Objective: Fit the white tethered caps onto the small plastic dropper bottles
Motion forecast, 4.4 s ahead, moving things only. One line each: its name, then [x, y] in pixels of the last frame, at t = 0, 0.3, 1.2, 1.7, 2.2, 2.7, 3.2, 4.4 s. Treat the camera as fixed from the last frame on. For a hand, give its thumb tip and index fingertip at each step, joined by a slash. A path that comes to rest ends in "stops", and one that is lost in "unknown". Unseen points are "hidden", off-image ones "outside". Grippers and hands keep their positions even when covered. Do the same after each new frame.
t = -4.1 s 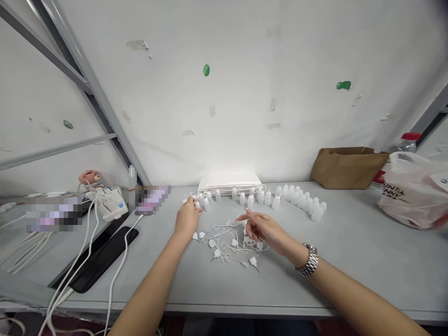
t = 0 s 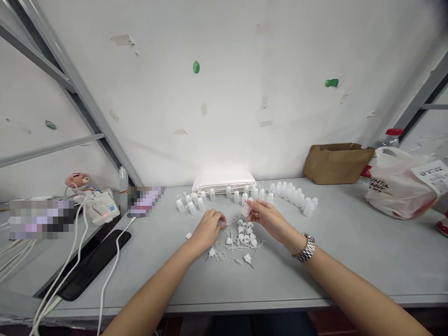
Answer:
small translucent dropper bottle: [246, 209] [244, 213] [232, 215] stops
white cap tether strap: [228, 223] [227, 219] [223, 214] [225, 203] [226, 204] [224, 213] [222, 212] [215, 204]
left hand: [224, 224]/[226, 222] [224, 219]/[223, 215] [226, 211]/[225, 209] [223, 210]/[223, 206] [223, 210]/[223, 208] [225, 210]/[227, 209] [224, 208]/[229, 208] [226, 208]/[233, 207]
right hand: [248, 201]/[249, 211] [246, 205]/[246, 213] [235, 220]/[233, 219] [233, 221]/[233, 220] [232, 224]/[231, 222] [234, 223]/[235, 220] [233, 223]/[234, 222] [233, 223]/[232, 217]

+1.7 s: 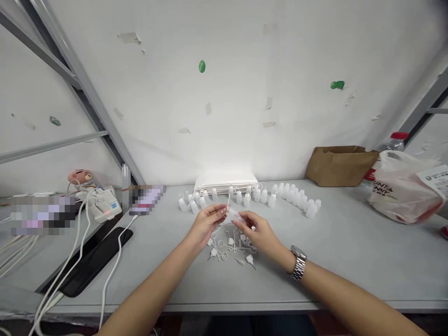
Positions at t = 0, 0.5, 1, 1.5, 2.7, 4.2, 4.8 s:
white cap tether strap: [228, 203] [229, 204] [227, 213] [225, 212] [218, 203] [215, 208] [217, 207]
left hand: [226, 210]/[226, 206] [226, 210]/[226, 208] [228, 210]/[230, 209] [227, 208]/[231, 208] [229, 208]/[236, 207] [225, 206]/[233, 207] [228, 208]/[233, 210]

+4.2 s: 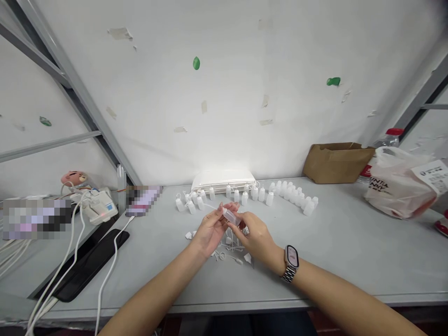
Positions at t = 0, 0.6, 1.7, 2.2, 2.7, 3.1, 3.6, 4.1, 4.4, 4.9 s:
white cap tether strap: [212, 207] [214, 206] [212, 207] [215, 210] [222, 197] [215, 205] [216, 206] [216, 206] [214, 206] [220, 201]
left hand: [222, 206]/[230, 206] [225, 207]/[231, 209] [222, 205]/[230, 208] [227, 207]/[232, 216] [226, 207]/[234, 201] [225, 206]/[231, 207] [228, 210]/[231, 212] [221, 204]/[228, 204] [224, 207]/[231, 208] [226, 207]/[233, 210]
right hand: [233, 226]/[232, 221] [234, 215]/[234, 226] [231, 222]/[231, 223] [233, 215]/[234, 228] [238, 211]/[233, 222] [230, 218]/[231, 229] [233, 214]/[236, 229] [233, 217]/[232, 216] [232, 224]/[231, 221] [234, 215]/[232, 223]

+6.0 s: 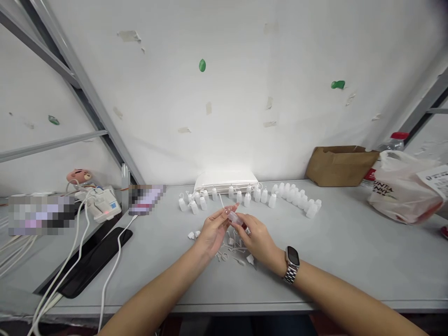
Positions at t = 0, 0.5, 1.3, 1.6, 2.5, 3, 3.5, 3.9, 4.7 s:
small translucent dropper bottle: [235, 218] [233, 214] [234, 218] [232, 214] [249, 196] [244, 199] [234, 226] [236, 217] [235, 218]
white cap tether strap: [222, 202] [225, 198] [220, 203] [222, 204] [241, 190] [236, 193] [221, 226] [225, 220] [226, 211]
white pointed nozzle cap: [231, 241] [231, 241] [231, 241] [231, 241] [230, 238] [226, 215] [222, 206] [228, 212] [228, 215]
left hand: [229, 210]/[233, 208] [227, 207]/[233, 206] [231, 211]/[235, 212] [222, 202]/[234, 204] [232, 241]/[233, 238] [226, 217]/[232, 211] [225, 207]/[225, 204] [225, 207]/[225, 206] [228, 211]/[223, 213]
right hand: [235, 225]/[231, 218] [232, 219]/[229, 224] [235, 217]/[235, 229] [237, 214]/[236, 230] [253, 199]/[247, 206] [249, 204]/[245, 208] [235, 227]/[231, 222] [238, 221]/[237, 223] [240, 212]/[235, 232]

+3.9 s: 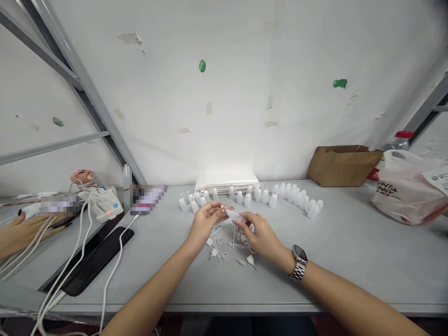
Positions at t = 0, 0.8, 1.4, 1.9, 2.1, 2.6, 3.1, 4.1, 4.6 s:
white cap tether strap: [225, 220] [226, 211] [229, 203] [230, 200] [226, 204] [218, 217] [221, 212] [227, 203] hidden
left hand: [225, 208]/[226, 207] [228, 211]/[223, 214] [227, 209]/[222, 210] [223, 205]/[226, 206] [224, 206]/[232, 208] [230, 217]/[226, 219] [228, 211]/[228, 220] [228, 211]/[232, 210] [227, 210]/[231, 209]
right hand: [238, 221]/[237, 223] [240, 212]/[235, 233] [242, 210]/[237, 230] [237, 225]/[235, 218] [238, 226]/[235, 218] [243, 214]/[239, 226] [240, 216]/[240, 229] [238, 214]/[238, 226] [238, 215]/[234, 227]

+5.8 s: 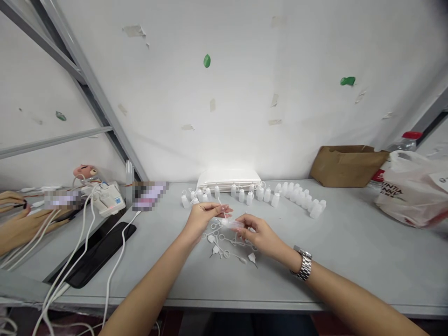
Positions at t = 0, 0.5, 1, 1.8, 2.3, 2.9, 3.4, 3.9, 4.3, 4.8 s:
small translucent dropper bottle: [233, 224] [238, 215] [239, 212] [239, 213] [239, 213] [237, 215] [237, 211] [218, 199] stops
white cap tether strap: [220, 204] [221, 203] [226, 200] [228, 202] [229, 202] [227, 202] [229, 199] [217, 189] stops
white pointed nozzle cap: [225, 221] [230, 211] [232, 207] [232, 208] [232, 209] [230, 211] [231, 207] [218, 193] stops
left hand: [227, 206]/[229, 208] [216, 195]/[219, 195] [215, 195]/[227, 199] [220, 200]/[229, 202] [226, 204]/[232, 204] [225, 203]/[230, 205] [235, 210]/[239, 205] [222, 203]/[221, 200] [219, 206]/[215, 199] [225, 209]/[225, 202]
right hand: [235, 227]/[234, 229] [240, 217]/[239, 224] [243, 216]/[244, 222] [243, 216]/[244, 223] [242, 216]/[244, 224] [240, 218]/[240, 226] [240, 213]/[239, 225] [242, 213]/[235, 215] [245, 210]/[238, 214] [307, 192]/[314, 193]

